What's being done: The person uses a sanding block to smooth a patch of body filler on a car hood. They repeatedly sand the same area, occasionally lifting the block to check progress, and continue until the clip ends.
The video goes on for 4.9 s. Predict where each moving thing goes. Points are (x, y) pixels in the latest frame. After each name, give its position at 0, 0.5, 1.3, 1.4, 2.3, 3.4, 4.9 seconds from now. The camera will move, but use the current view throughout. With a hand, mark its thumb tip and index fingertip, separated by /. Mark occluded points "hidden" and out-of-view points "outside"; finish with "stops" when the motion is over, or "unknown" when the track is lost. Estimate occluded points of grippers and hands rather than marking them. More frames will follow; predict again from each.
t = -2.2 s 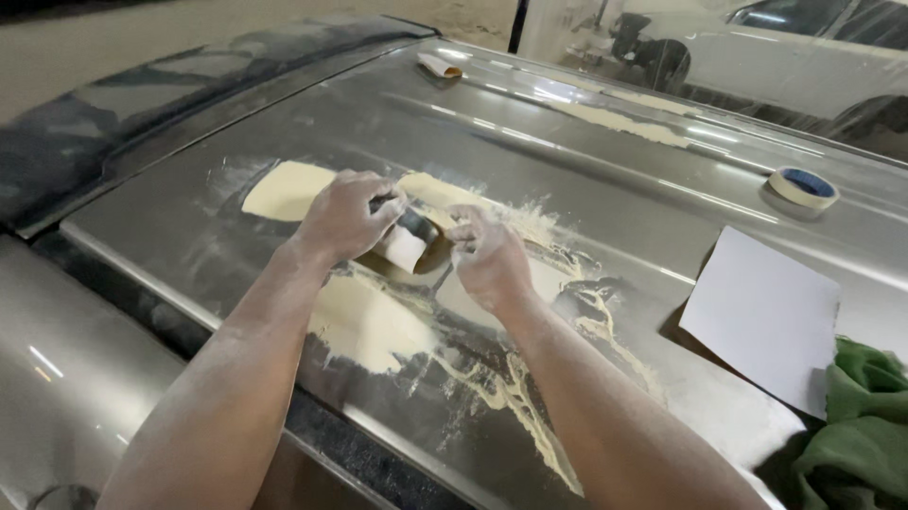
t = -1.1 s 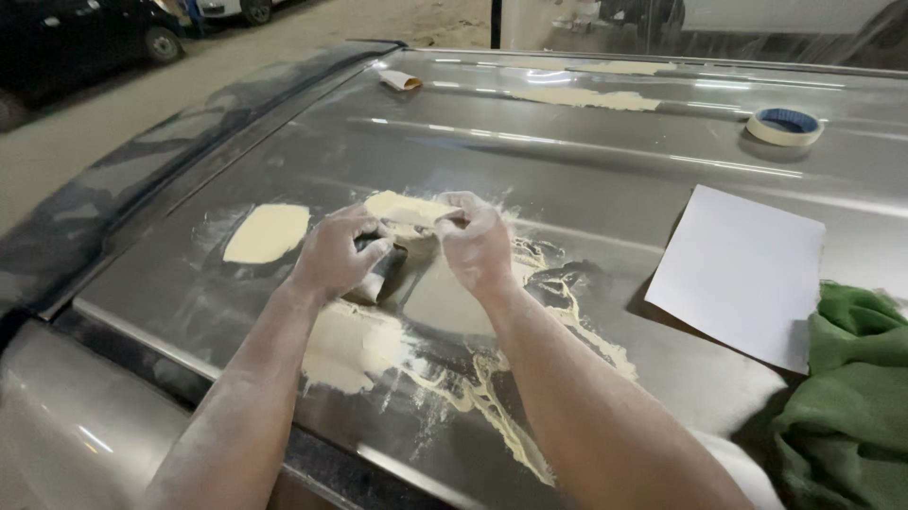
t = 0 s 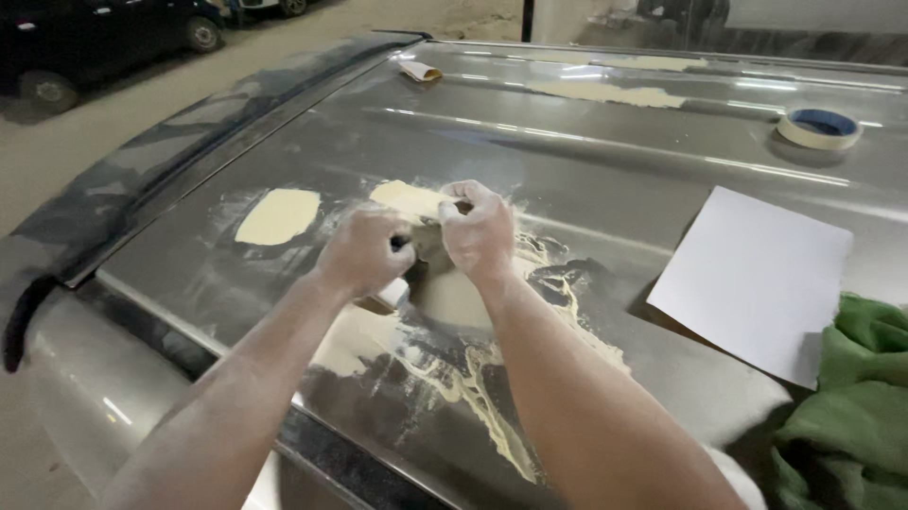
dark sanding block wrapped in white sandpaper: (389, 278) (383, 274) (387, 270) (386, 241) (393, 243) (389, 267) (384, 262)
left hand: (406, 242)/(402, 243) (398, 231)/(391, 238) (401, 233)/(391, 237) (389, 205)/(382, 193) (397, 209)/(383, 207) (399, 226)/(388, 223) (393, 221)/(377, 233)
right hand: (449, 203)/(448, 193) (439, 205)/(439, 195) (432, 207)/(435, 197) (429, 206)/(433, 194) (430, 206)/(432, 197) (430, 206)/(433, 198) (427, 210)/(428, 204)

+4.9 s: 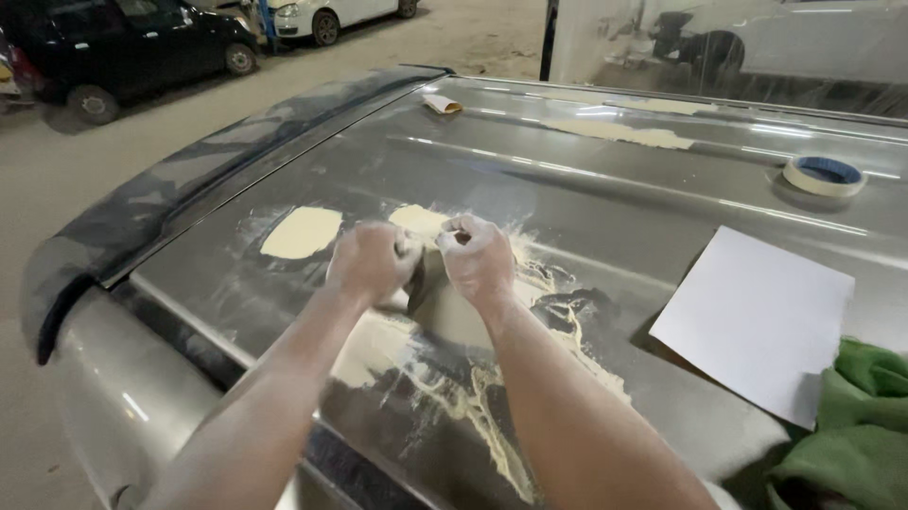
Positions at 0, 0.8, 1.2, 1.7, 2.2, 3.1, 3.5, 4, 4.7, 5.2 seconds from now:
dark sanding block wrapped in white sandpaper: (400, 283) (417, 257) (412, 257) (410, 278) (420, 299) (425, 303) (421, 284) (453, 323) (382, 252) (382, 250)
left hand: (411, 245)/(396, 256) (432, 233)/(422, 233) (426, 227)/(417, 227) (412, 249)/(415, 252) (425, 274)/(419, 271) (432, 276)/(423, 275) (423, 264)/(426, 258) (461, 290)/(450, 293) (380, 202)/(369, 216) (389, 294)/(370, 222)
right hand: (444, 236)/(445, 231) (449, 232)/(448, 224) (447, 231)/(447, 225) (445, 231)/(446, 224) (446, 227)/(445, 221) (449, 221)/(448, 219) (454, 216)/(451, 217) (479, 209)/(477, 204) (413, 340)/(443, 274) (490, 390)/(533, 316)

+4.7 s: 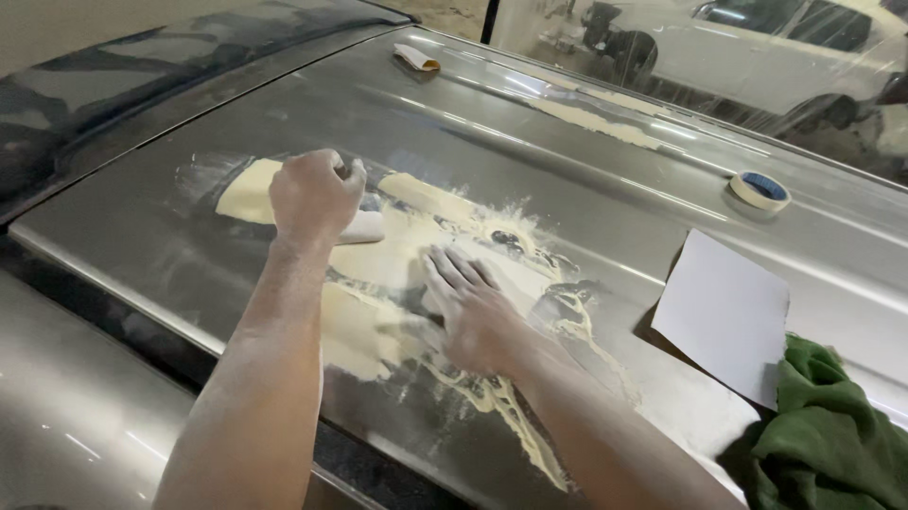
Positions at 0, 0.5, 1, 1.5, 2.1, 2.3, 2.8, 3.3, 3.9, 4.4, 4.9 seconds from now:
dark sanding block wrapped in white sandpaper: (355, 218) (360, 217) (358, 198) (419, 237) (424, 228) (425, 226) (424, 232) (415, 195) (412, 181) (411, 178) (417, 195)
left hand: (358, 161)/(342, 174) (368, 267)/(344, 182) (375, 218)/(335, 189) (420, 197)/(404, 212) (392, 203)/(388, 173) (387, 234)/(404, 190) (369, 236)/(401, 191) (371, 210)/(407, 165) (371, 187)/(370, 155) (353, 191)/(355, 177) (361, 193)/(356, 170)
right hand: (400, 321)/(429, 249) (481, 373)/(522, 300) (373, 291)/(415, 231) (401, 249)/(439, 209) (426, 261)/(428, 201) (425, 263)/(427, 203) (422, 259)/(424, 208) (432, 219)/(425, 177) (434, 215)/(430, 162) (432, 218)/(426, 166) (438, 233)/(433, 176)

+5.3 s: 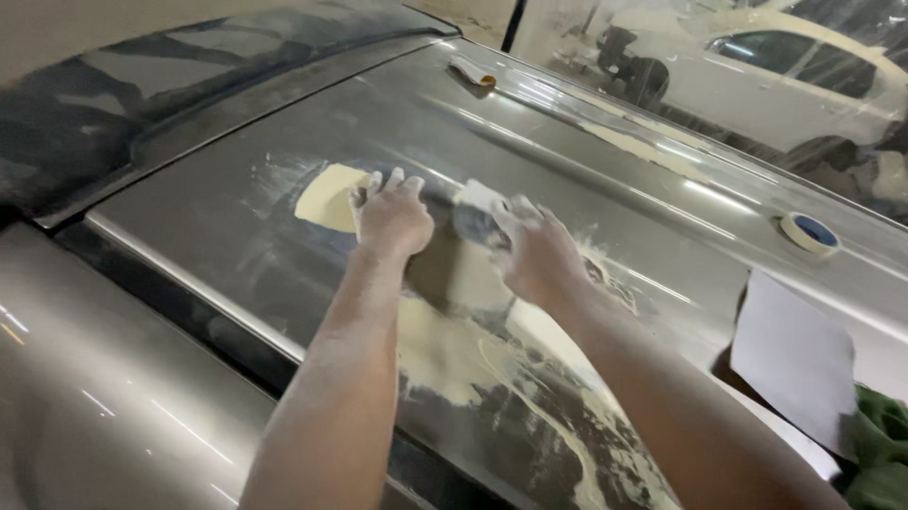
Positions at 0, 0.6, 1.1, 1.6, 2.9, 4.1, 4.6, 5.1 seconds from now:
dark sanding block wrapped in white sandpaper: (481, 215) (488, 208) (486, 202) (475, 208) (473, 279) (518, 287) (455, 218) (485, 283)
left hand: (419, 202)/(418, 178) (419, 209)/(418, 175) (429, 213)/(424, 178) (418, 207)/(411, 175) (410, 203)/(398, 183) (405, 200)/(394, 178) (400, 200)/(395, 184) (416, 186)/(403, 172)
right hand: (495, 257)/(498, 201) (505, 251)/(501, 196) (506, 249)/(507, 194) (495, 242)/(494, 196) (462, 297)/(473, 257) (513, 317)/(503, 268) (447, 244)/(448, 199) (486, 310)/(475, 258)

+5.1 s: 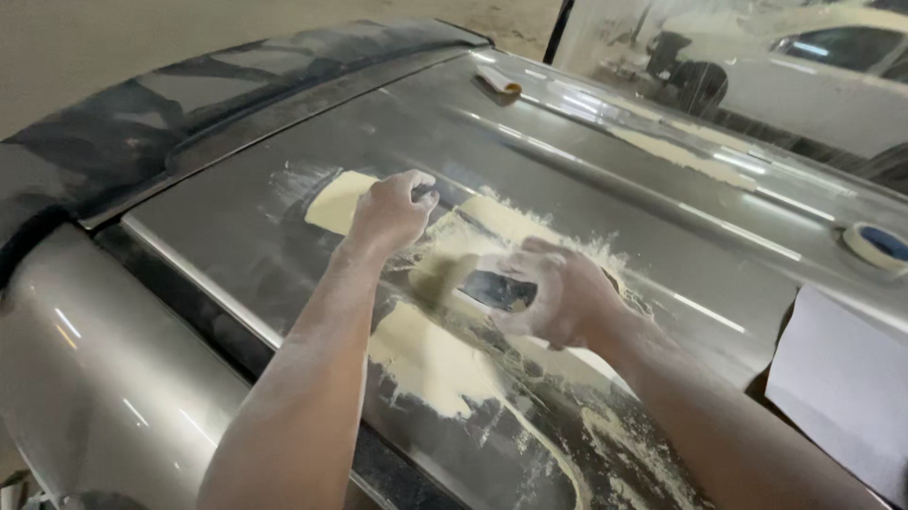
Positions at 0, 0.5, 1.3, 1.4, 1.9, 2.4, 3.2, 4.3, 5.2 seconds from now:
dark sanding block wrapped in white sandpaper: (498, 292) (500, 269) (497, 255) (495, 256) (491, 257) (474, 249) (458, 226) (434, 267) (464, 247)
left hand: (434, 194)/(423, 180) (468, 286)/(475, 228) (478, 281)/(486, 217) (478, 288)/(487, 220) (465, 284)/(487, 238) (444, 263)/(478, 243) (414, 214)/(426, 190) stops
right hand: (497, 320)/(489, 267) (481, 311)/(495, 222) (498, 276)/(506, 229) (493, 275)/(499, 230) (491, 287)/(491, 255) (467, 261)/(485, 246) (442, 226)/(454, 219) (419, 263)/(427, 258) (453, 252)/(459, 238)

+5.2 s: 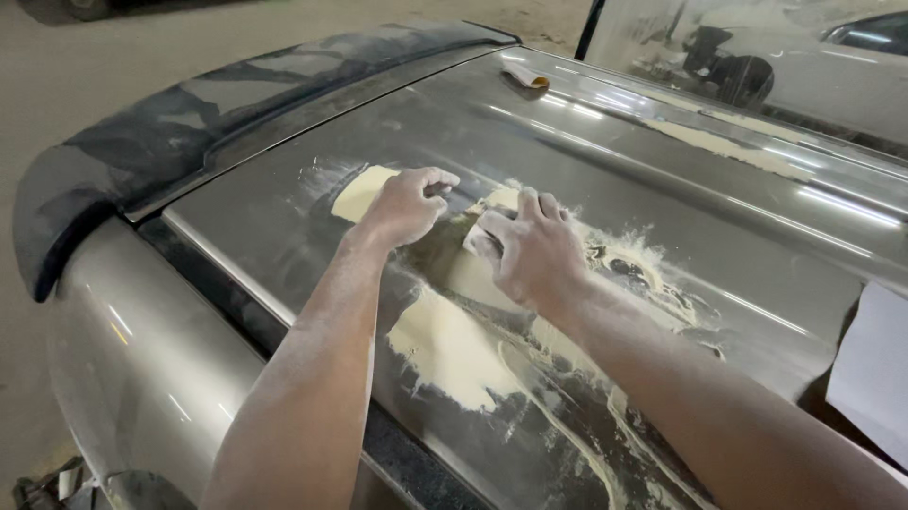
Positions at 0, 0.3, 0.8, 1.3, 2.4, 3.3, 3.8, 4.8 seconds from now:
dark sanding block wrapped in white sandpaper: (490, 241) (516, 245) (518, 233) (492, 257) (510, 211) (447, 260) (465, 269) (520, 209)
left hand: (436, 205)/(451, 180) (437, 203)/(451, 180) (443, 206)/(455, 184) (442, 206)/(458, 182) (446, 206)/(464, 183) (448, 201)/(461, 179) (446, 206)/(462, 182) (490, 197)/(494, 192)
right hand: (479, 246)/(485, 232) (495, 248)/(502, 240) (498, 237)/(511, 218) (487, 259)/(492, 239) (479, 219)/(526, 202) (427, 266)/(462, 249) (438, 266)/(478, 248) (499, 229)/(537, 194)

